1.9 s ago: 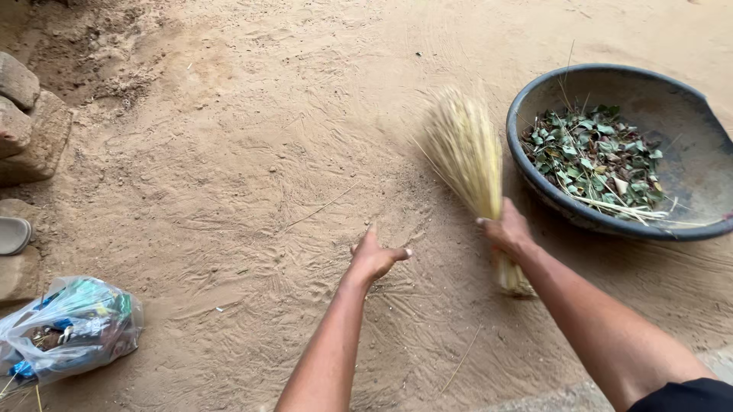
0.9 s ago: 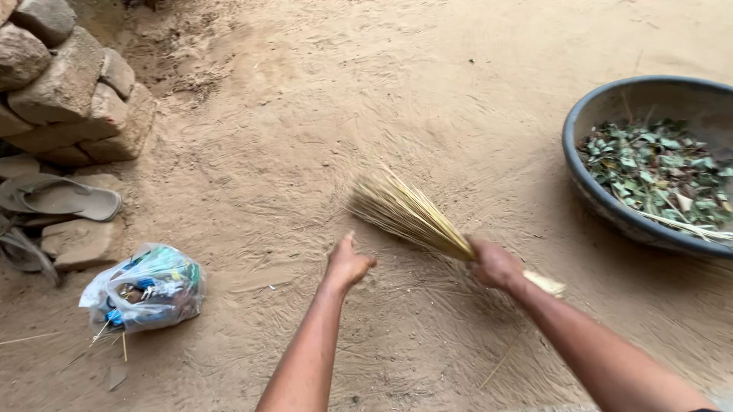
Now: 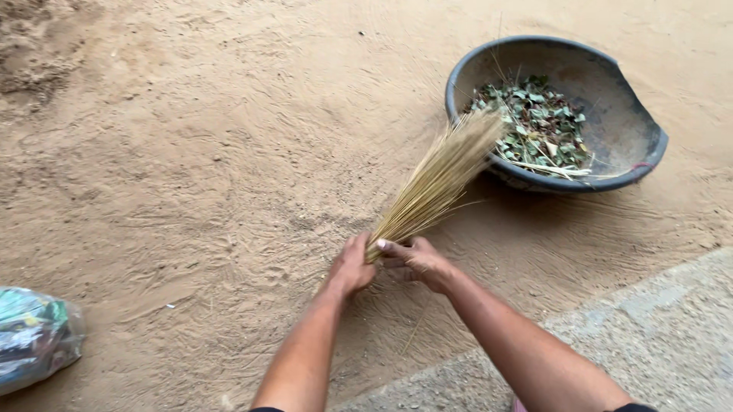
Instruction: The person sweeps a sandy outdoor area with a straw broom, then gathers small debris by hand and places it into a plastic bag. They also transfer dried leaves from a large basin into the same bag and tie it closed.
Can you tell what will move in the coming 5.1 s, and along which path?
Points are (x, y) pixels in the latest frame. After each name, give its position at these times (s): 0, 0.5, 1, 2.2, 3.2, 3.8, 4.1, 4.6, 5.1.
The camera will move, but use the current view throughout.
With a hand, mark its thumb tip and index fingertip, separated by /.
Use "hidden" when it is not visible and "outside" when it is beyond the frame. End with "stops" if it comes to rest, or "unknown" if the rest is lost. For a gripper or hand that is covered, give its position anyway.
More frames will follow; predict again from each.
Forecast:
straw hand broom: (407, 215) (383, 241) (275, 253) (387, 215) (393, 263) (387, 253) (379, 244) (369, 269) (329, 249)
left hand: (370, 269)/(369, 229) (344, 265)/(357, 243) (255, 310)/(245, 267) (317, 281)/(324, 259) (253, 275)/(267, 250) (254, 295)/(251, 266) (236, 293)/(235, 267) (190, 327)/(201, 289) (171, 349)/(170, 309)
right hand: (382, 246)/(389, 249) (422, 255)/(426, 263) (348, 259)/(357, 266) (415, 243)/(408, 225) (426, 257)/(398, 250) (410, 259)/(390, 245) (403, 244)/(379, 234) (385, 258)/(363, 260) (336, 248)/(338, 245)

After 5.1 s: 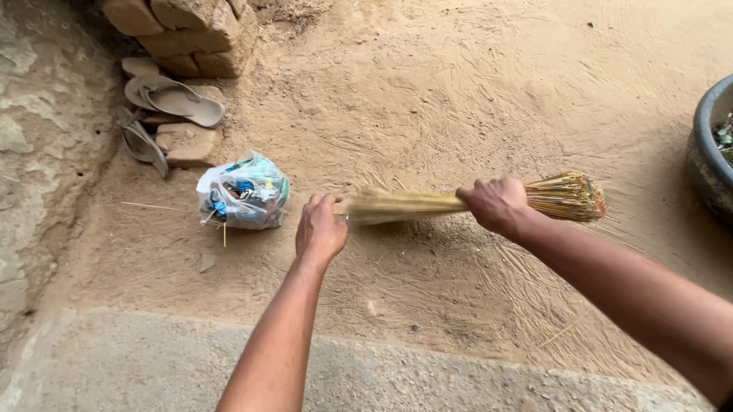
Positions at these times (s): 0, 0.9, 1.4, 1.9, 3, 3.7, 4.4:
straw hand broom: (464, 203) (508, 225) (483, 233) (577, 223) (571, 210) (552, 187) (447, 247)
left hand: (334, 225)/(339, 199) (353, 228)/(360, 209) (372, 237)/(381, 219) (396, 228)/(402, 197) (495, 249)/(495, 190) (499, 191)/(480, 196) (403, 238)/(421, 231)
right hand: (471, 203)/(473, 203) (520, 228)/(509, 225) (486, 230)/(479, 228) (591, 234)/(587, 231) (614, 223)/(600, 208) (576, 218)/(575, 208) (587, 180)/(594, 187)

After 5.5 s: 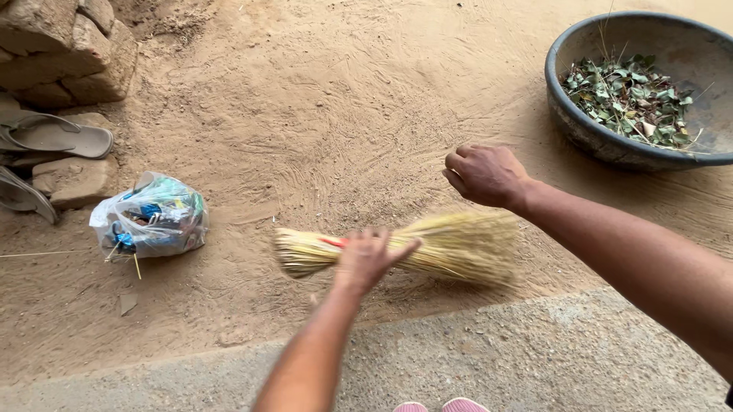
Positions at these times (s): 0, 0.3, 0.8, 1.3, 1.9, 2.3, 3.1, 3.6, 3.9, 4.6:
straw hand broom: (395, 248) (336, 237) (337, 246) (277, 255) (361, 194) (363, 242) (390, 234) (433, 242) (459, 211) (485, 186)
left hand: (371, 249)/(421, 238) (309, 244)/(358, 222) (305, 255)/(354, 227) (279, 276)/(253, 250) (387, 237)/(324, 210) (287, 237)/(248, 220) (295, 234)/(266, 214) (321, 220)/(299, 200) (325, 219)/(305, 196) (320, 226)/(304, 204)
right hand: (444, 172)/(461, 172) (454, 170)/(472, 176) (453, 174)/(473, 180) (430, 187)/(448, 192) (349, 215)/(351, 226) (364, 256)/(364, 240) (390, 250)/(387, 238) (429, 260)/(427, 248) (454, 228)/(453, 220) (483, 193)/(479, 182)

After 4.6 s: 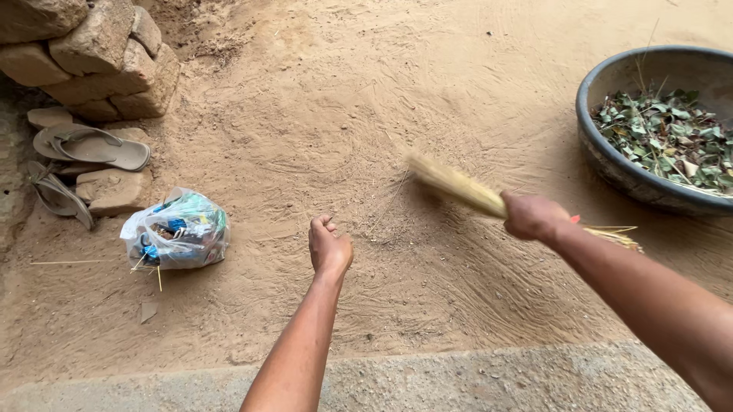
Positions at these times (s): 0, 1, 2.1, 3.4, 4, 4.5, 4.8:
straw hand broom: (510, 209) (408, 204) outside outside stops
clear plastic bag of rubbish: (176, 232) (176, 232) (176, 232) (244, 210) (385, 137) (408, 139) (408, 139)
left hand: (341, 241)/(326, 218) (350, 252)/(337, 230) outside (205, 199)/(197, 194) (364, 126)/(361, 127) (333, 136)/(326, 129) (278, 210)/(280, 206)
right hand: (508, 216)/(503, 205) (416, 221)/(411, 204) (47, 328)/(83, 301) (245, 189)/(219, 181) (405, 137)/(394, 125) (389, 108)/(381, 100) (312, 190)/(303, 193)

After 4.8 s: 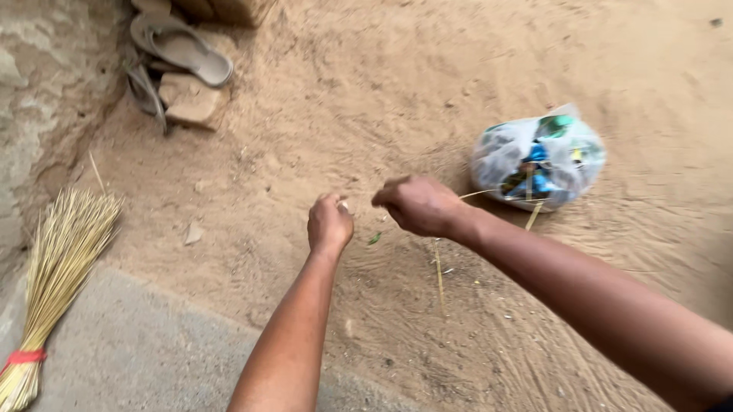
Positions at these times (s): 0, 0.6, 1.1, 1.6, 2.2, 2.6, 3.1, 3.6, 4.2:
clear plastic bag of rubbish: (538, 160) (538, 160) (538, 160) (538, 160) (538, 160) (538, 160) (538, 160) (535, 179) (528, 172)
loose straw piece with small debris: (440, 278) (440, 278) (440, 278) (440, 278) (469, 273) (468, 263) (516, 236) hidden hidden
left hand: (342, 201)/(346, 195) (349, 215)/(351, 219) (410, 248)/(406, 215) (464, 290)/(431, 252) (460, 284)/(459, 271) (452, 249)/(475, 244) (480, 148)/(464, 176) (520, 182)/(499, 134) (491, 151)/(478, 135)
right hand: (385, 203)/(374, 202) (382, 237)/(375, 234) (431, 227)/(412, 219) (471, 257)/(453, 228) (475, 276)/(470, 272) (465, 270)/(456, 258) (547, 179)/(537, 167) (566, 121)/(568, 115) (512, 178)/(507, 170)

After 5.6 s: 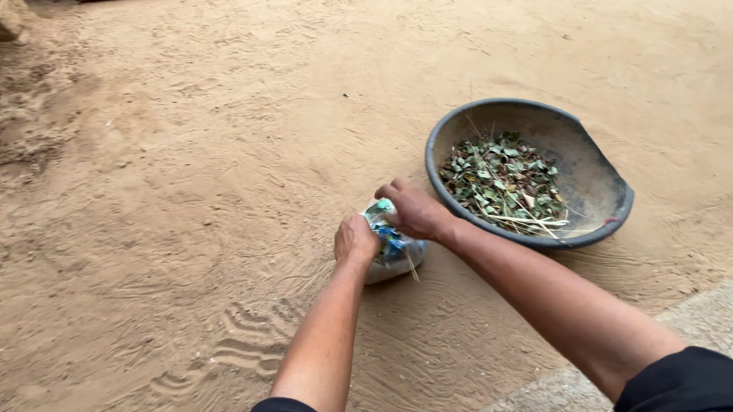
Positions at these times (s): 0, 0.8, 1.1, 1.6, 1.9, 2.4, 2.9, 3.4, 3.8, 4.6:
clear plastic bag of rubbish: (392, 243) (378, 219) (345, 226) (326, 242) (330, 240) (318, 249) (322, 243) (296, 247) stops
large dark basin of leaves: (527, 174) (519, 177) (478, 198) (455, 209) stops
left hand: (366, 230)/(365, 228) (348, 209)/(340, 199) (327, 220)/(320, 213) (314, 236)/(307, 227) (309, 233)/(306, 222) (274, 253)/(268, 234) (286, 233)/(282, 222) (366, 189)/(357, 169) (404, 250)/(392, 219) (407, 251)/(399, 237)
right hand: (384, 218)/(376, 196) (446, 232)/(451, 226) (407, 249)/(405, 245) (360, 268)/(377, 257) (337, 223)/(327, 209) (302, 265)/(298, 251) (338, 196)/(332, 191) (405, 229)/(406, 226) (428, 254)/(435, 256) (416, 247)/(412, 243)

